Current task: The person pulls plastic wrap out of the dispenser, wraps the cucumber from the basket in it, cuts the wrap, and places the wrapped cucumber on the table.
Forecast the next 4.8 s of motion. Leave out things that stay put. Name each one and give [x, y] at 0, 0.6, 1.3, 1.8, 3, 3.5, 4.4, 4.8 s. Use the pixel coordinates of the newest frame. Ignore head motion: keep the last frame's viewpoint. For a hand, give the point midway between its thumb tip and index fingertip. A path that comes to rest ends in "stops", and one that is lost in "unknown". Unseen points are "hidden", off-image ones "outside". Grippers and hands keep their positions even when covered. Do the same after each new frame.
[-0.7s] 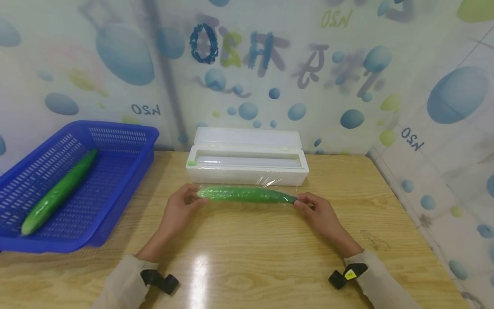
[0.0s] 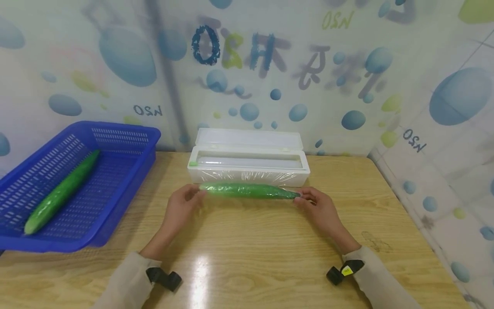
left hand: [200, 190] [201, 186] [203, 188] [204, 190] [203, 192] [189, 176] [196, 161] [196, 162]
right hand: [292, 197] [292, 195] [289, 193] [288, 195] [288, 195] [288, 194] [278, 175] [221, 174]

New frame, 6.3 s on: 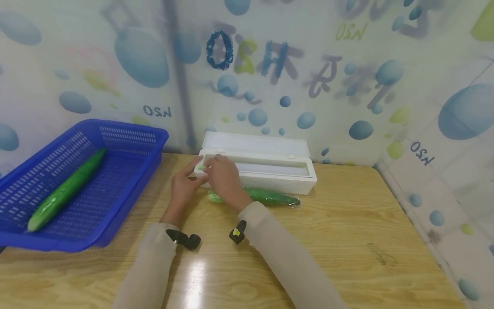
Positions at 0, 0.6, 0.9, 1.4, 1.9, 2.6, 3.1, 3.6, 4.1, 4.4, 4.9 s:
small green slide cutter: [202, 167] [203, 167] [206, 167] [209, 167] [212, 168] [220, 169] [220, 169] [223, 168] [227, 170] stops
right hand: [201, 168] [206, 169] [207, 169] [211, 170] [214, 170] [220, 170] [219, 169] [222, 170] [227, 170] stops

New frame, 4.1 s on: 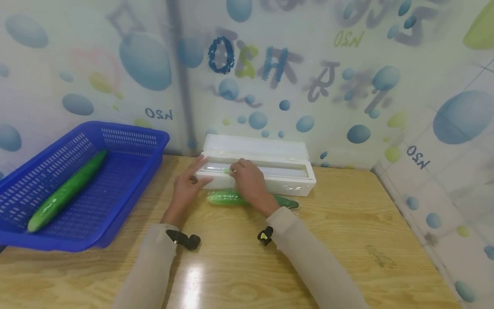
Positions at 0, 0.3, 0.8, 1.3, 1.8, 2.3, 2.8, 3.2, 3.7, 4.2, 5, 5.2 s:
small green slide cutter: [228, 172] [228, 171] [231, 172] [238, 172] [244, 173] [251, 173] [254, 174] [255, 173] [257, 173] [262, 174] [274, 176] [277, 175]
right hand: [227, 171] [227, 171] [230, 172] [236, 173] [244, 173] [250, 174] [253, 174] [255, 174] [257, 175] [260, 174] [272, 176] [276, 176]

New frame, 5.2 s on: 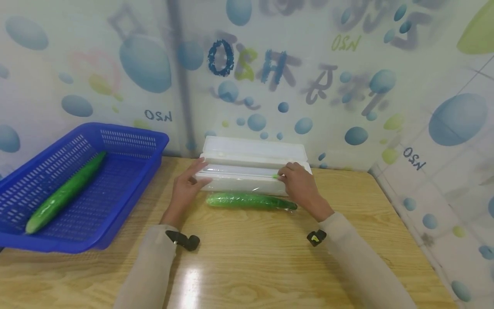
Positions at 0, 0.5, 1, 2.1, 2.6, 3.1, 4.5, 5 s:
small green slide cutter: [276, 176] [282, 177] [285, 177] [290, 178] [298, 178] [303, 180] [309, 179] [310, 179]
right hand: [275, 177] [281, 178] [284, 178] [289, 178] [297, 179] [303, 179] [307, 180] [312, 179]

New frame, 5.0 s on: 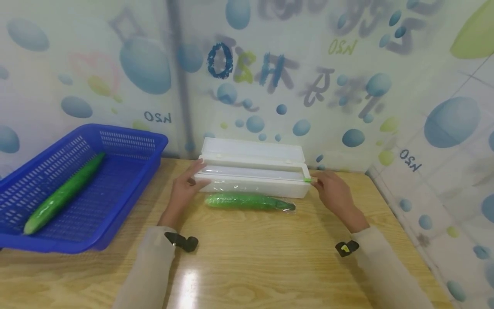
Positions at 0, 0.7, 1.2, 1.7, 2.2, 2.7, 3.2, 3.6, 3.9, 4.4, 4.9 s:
green cucumber in plastic wrap: [249, 202] [250, 202] [250, 201] [249, 213] [250, 224] stops
left hand: [202, 172] [198, 169] [199, 169] [201, 175] [189, 178] [203, 206] [206, 212] [207, 211] [207, 212] [209, 216] [210, 217]
right hand: [309, 180] [290, 208] [286, 209] [288, 224] [291, 233] [293, 232] [294, 221] stops

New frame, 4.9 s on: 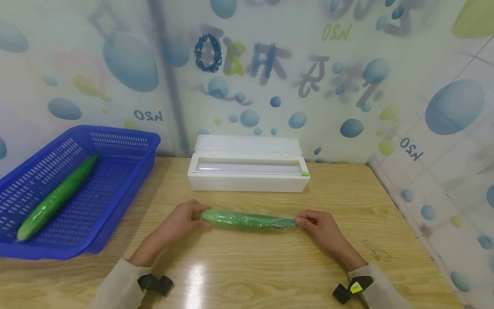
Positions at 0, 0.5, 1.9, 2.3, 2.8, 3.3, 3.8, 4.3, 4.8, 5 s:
left hand: [205, 216] [207, 215] [209, 213] [207, 213] [207, 205] [208, 204] [193, 207] [198, 202] [194, 206] [194, 204]
right hand: [292, 220] [291, 221] [286, 220] [284, 222] [285, 217] [287, 214] [282, 218] [286, 221] [282, 216] [283, 217]

